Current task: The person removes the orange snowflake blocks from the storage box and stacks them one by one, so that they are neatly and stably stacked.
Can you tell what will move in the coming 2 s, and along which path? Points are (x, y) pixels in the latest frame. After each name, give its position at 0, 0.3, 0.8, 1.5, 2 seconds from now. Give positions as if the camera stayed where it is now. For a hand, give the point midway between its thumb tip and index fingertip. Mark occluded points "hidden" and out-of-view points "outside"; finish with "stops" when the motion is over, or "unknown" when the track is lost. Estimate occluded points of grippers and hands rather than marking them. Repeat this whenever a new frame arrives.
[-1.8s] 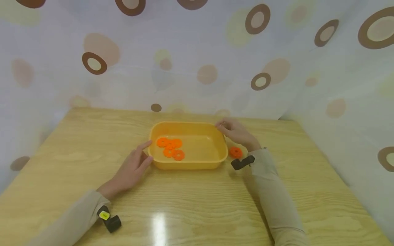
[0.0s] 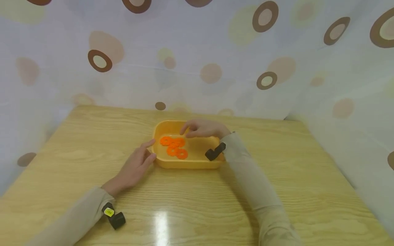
right hand: (189, 135) (189, 140) (191, 143) (188, 149) (188, 151)

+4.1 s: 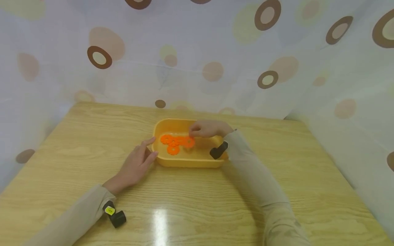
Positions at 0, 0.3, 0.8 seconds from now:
orange snowflake block: (188, 143) (193, 142) (203, 140)
right hand: (197, 136) (201, 136) (212, 134)

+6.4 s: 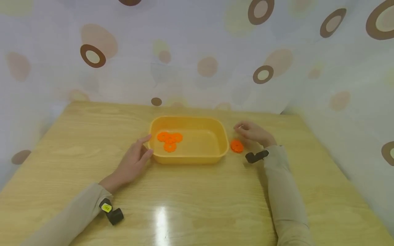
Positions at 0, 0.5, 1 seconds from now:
right hand: (238, 129) (216, 117) (206, 119)

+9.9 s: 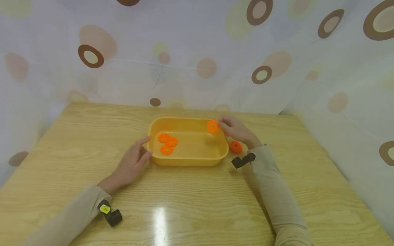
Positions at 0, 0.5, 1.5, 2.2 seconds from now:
orange snowflake block: (212, 126) (221, 127) (234, 139) (237, 145)
right hand: (222, 126) (229, 127) (242, 138) (244, 141)

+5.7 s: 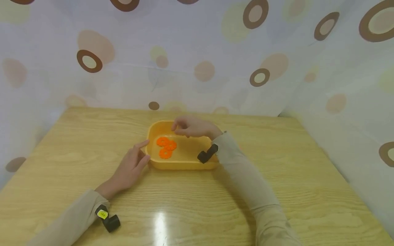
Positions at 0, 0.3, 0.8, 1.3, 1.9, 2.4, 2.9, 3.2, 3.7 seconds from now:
right hand: (180, 132) (180, 134) (180, 135) (180, 139) (180, 141) (179, 144) stops

